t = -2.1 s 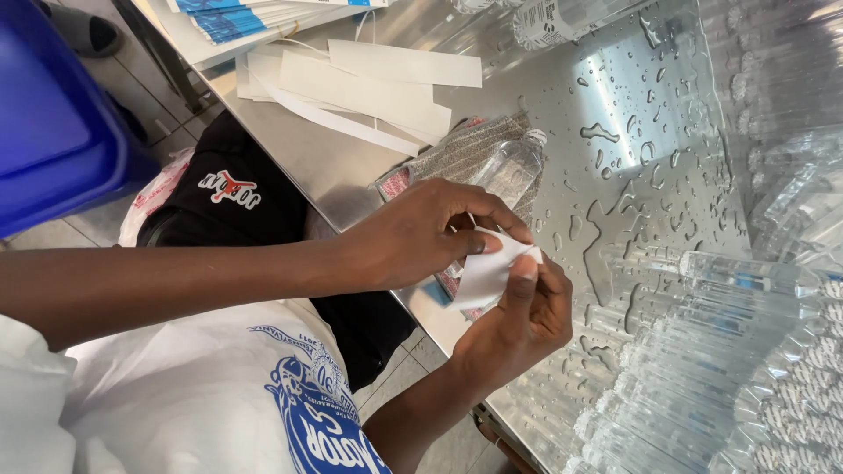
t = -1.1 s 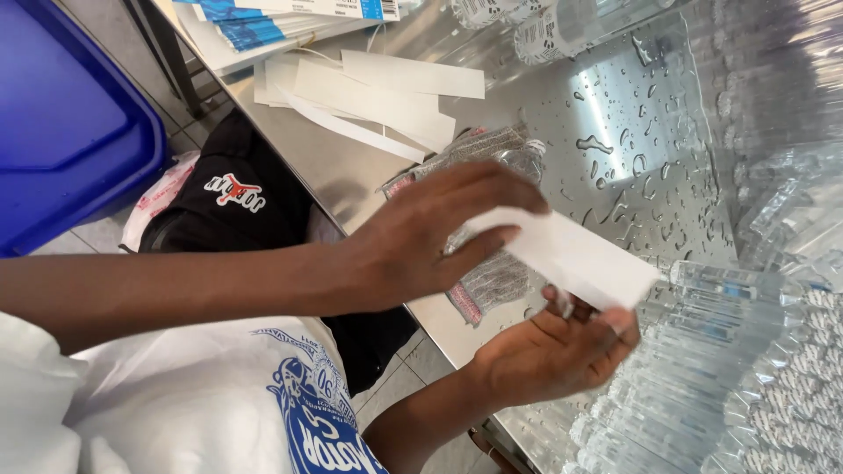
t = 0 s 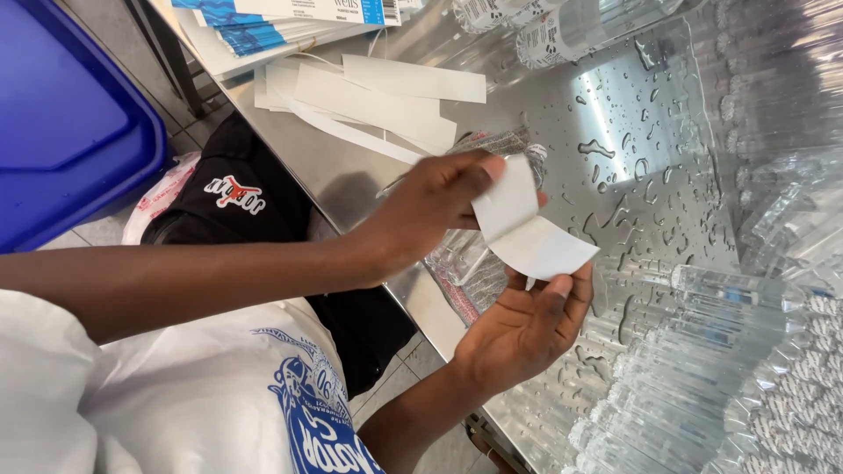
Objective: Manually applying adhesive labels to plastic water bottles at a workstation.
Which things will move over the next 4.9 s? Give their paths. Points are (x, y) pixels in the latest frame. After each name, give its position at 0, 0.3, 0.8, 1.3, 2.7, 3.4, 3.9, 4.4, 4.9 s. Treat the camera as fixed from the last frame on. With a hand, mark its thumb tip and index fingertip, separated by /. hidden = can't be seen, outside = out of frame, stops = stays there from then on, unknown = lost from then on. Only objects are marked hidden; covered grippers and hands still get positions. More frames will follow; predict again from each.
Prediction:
blue and white adhesive label: (540, 248) (518, 245) (507, 254) (569, 246) (479, 276) (499, 267) (480, 248) stops
white label backing strip: (504, 200) (495, 187) (480, 166) (466, 146) (409, 99) stops
left hand: (497, 168)/(523, 186) (544, 254)/(574, 237) (530, 218)/(562, 247) (433, 68)/(467, 94) (483, 242)/(487, 222) (485, 238)/(469, 235) (465, 212)/(454, 212) (460, 211)/(446, 212) (457, 210)/(446, 212)
right hand: (562, 287)/(585, 261) (532, 285)/(559, 256) (513, 270)/(534, 244) (601, 310)/(630, 292) (516, 381)/(526, 363) (517, 292)/(482, 301) (496, 274)/(499, 264) (492, 273)/(496, 262) (490, 272)/(484, 264)

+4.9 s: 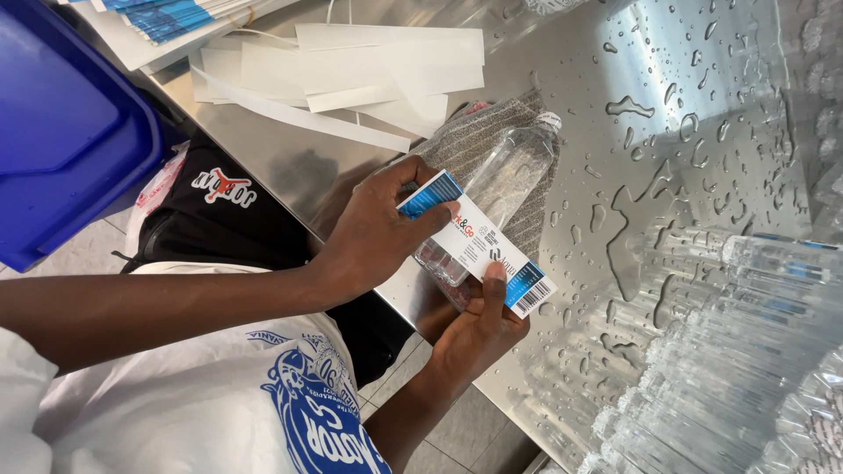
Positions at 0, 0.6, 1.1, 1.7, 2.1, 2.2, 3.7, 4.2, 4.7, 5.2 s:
blue and white adhesive label: (477, 241) (474, 239) (515, 310) (487, 291) (474, 312) (472, 310) (462, 306) (455, 264) (532, 106) outside
clear plastic water bottle: (493, 192) (478, 209) (553, 264) (443, 224) (473, 257) (479, 253) (441, 443) (411, 390) (596, 139) outside
left hand: (452, 202)/(439, 204) (446, 212)/(436, 213) (459, 233)/(491, 156) (536, 214)/(497, 109) (542, 286)/(542, 167) (545, 292)/(554, 181) (471, 298)/(505, 283) (474, 249)/(503, 238) (452, 219)/(481, 180) (434, 193)/(462, 140)
right hand: (496, 268)/(492, 257) (468, 265)/(489, 262) (487, 361)/(571, 314) (441, 320)/(505, 304) (452, 322)/(539, 262) (454, 323)/(521, 254) (418, 350)/(527, 369) (456, 298)/(465, 340) (528, 144)/(607, 102) outside

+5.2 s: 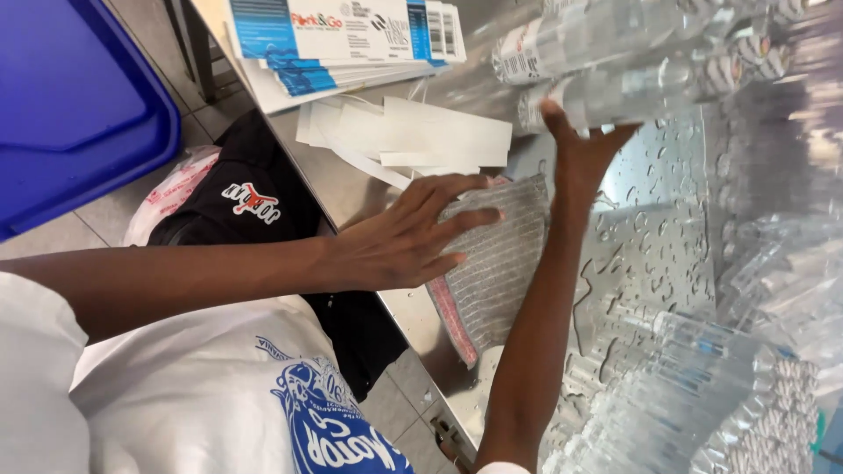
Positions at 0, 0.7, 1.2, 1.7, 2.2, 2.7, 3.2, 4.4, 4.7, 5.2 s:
clear plastic water bottle: (632, 92) (652, 75) (658, 27) hidden hidden hidden hidden hidden hidden hidden
clear plastic water bottle: hidden hidden hidden hidden hidden (678, 446) (555, 298) (512, 260) stops
grey striped cloth with red edge: (490, 263) (490, 263) (490, 263) (490, 263) (490, 263) (490, 263) (490, 258) (497, 259) (502, 251) (505, 247)
left hand: (461, 251)/(498, 217) (599, 105)/outside unknown
right hand: (542, 101)/(645, 104) (559, 111)/(681, 98) (533, 32)/(664, 47) (635, 228)/(721, 224) (674, 445)/outside (684, 433)/outside (624, 279)/(655, 255) (484, 325)/(501, 302) (506, 302)/(530, 269) (495, 308)/(523, 277)

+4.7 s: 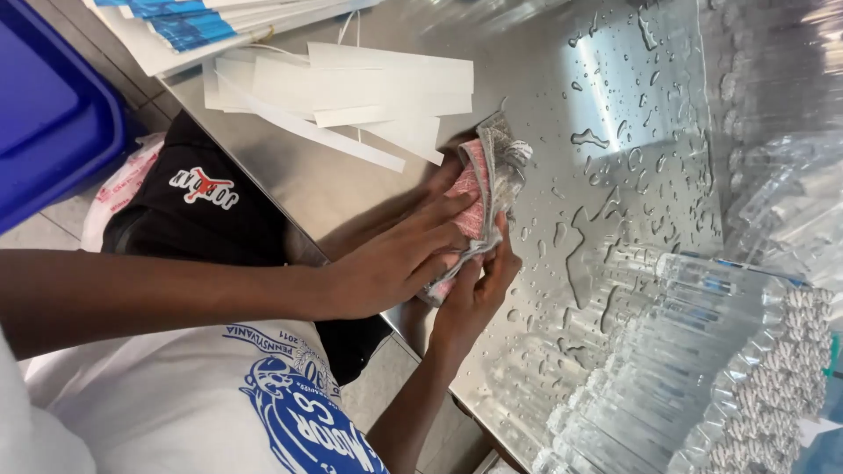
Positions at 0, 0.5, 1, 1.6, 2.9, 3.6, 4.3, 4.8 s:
clear plastic water bottle: (485, 211) (485, 207) (470, 230) stops
grey striped cloth with red edge: (472, 204) (476, 200) (448, 222) stops
blue and white adhesive label: hidden hidden outside (360, 60) (419, 295) (329, 308) (398, 321) (472, 345)
left hand: (454, 259)/(460, 260) (471, 250)/(499, 208) (319, 103)/(403, 57) (399, 78)/(419, 66) (412, 240)/(423, 223) (336, 248)/(344, 237) (387, 287)/(399, 268) (446, 329)/(459, 309)
right hand: (483, 259)/(506, 221) (471, 267)/(499, 230) (490, 338)/(506, 315) (500, 325)/(532, 313) unknown

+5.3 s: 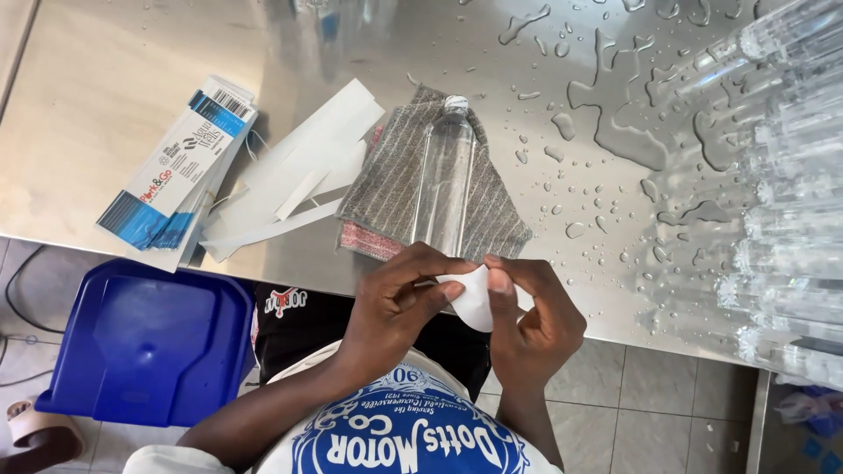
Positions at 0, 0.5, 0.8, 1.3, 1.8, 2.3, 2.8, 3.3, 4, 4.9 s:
blue and white adhesive label: (477, 298) (482, 298) (464, 270) (443, 276) (445, 304) (491, 205) (452, 246) (424, 245) (429, 246) (626, 203)
white label backing strip: hidden hidden hidden hidden hidden (345, 173) hidden hidden hidden (288, 175)
left hand: (458, 287)/(470, 264) (464, 288)/(477, 269) (429, 253)/(440, 229) (452, 278)/(450, 235) (434, 318)/(475, 267) (259, 164)/(298, 144) (423, 244)/(461, 200) (436, 278)/(453, 247) (411, 227)/(448, 228) (194, 121)/(123, 102)
right hand: (501, 270)/(493, 265) (497, 274)/(490, 267) (505, 277)/(506, 275) (497, 284)/(496, 284) (453, 305)/(455, 293) (566, 228)/(567, 212) (484, 259)/(479, 227) (458, 276)/(452, 259) (450, 270)/(445, 240) (665, 230)/(692, 204)

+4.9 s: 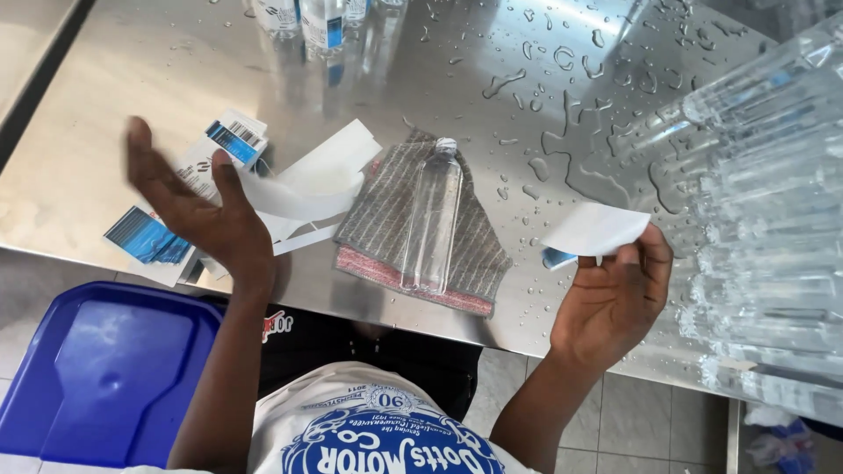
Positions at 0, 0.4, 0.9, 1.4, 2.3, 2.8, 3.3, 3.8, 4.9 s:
clear plastic water bottle: (432, 217) (432, 217) (432, 217) (432, 217) (432, 217) (432, 217) (453, 203) (409, 208) (463, 253)
blue and white adhesive label: (593, 233) (439, 261) (411, 221) (458, 280) (441, 255) (438, 255) (449, 254) (461, 263) (457, 316)
white label backing strip: (290, 201) (290, 232) stops
left hand: (218, 147)/(158, 127) (427, 289)/(413, 242) (387, 240)/(382, 210) (406, 267)/(404, 202) (425, 243)/(415, 224) (422, 244)/(414, 223) (434, 246)/(423, 224) (428, 193)/(407, 142) (470, 310)/(468, 209)
right hand: (626, 256)/(647, 235) (464, 288)/(478, 263) (446, 322)/(425, 319) (477, 270)/(484, 263) (467, 269)/(480, 260) (463, 266)/(476, 259) (445, 278)/(486, 253) (455, 299)/(530, 237) (458, 316)/(484, 253)

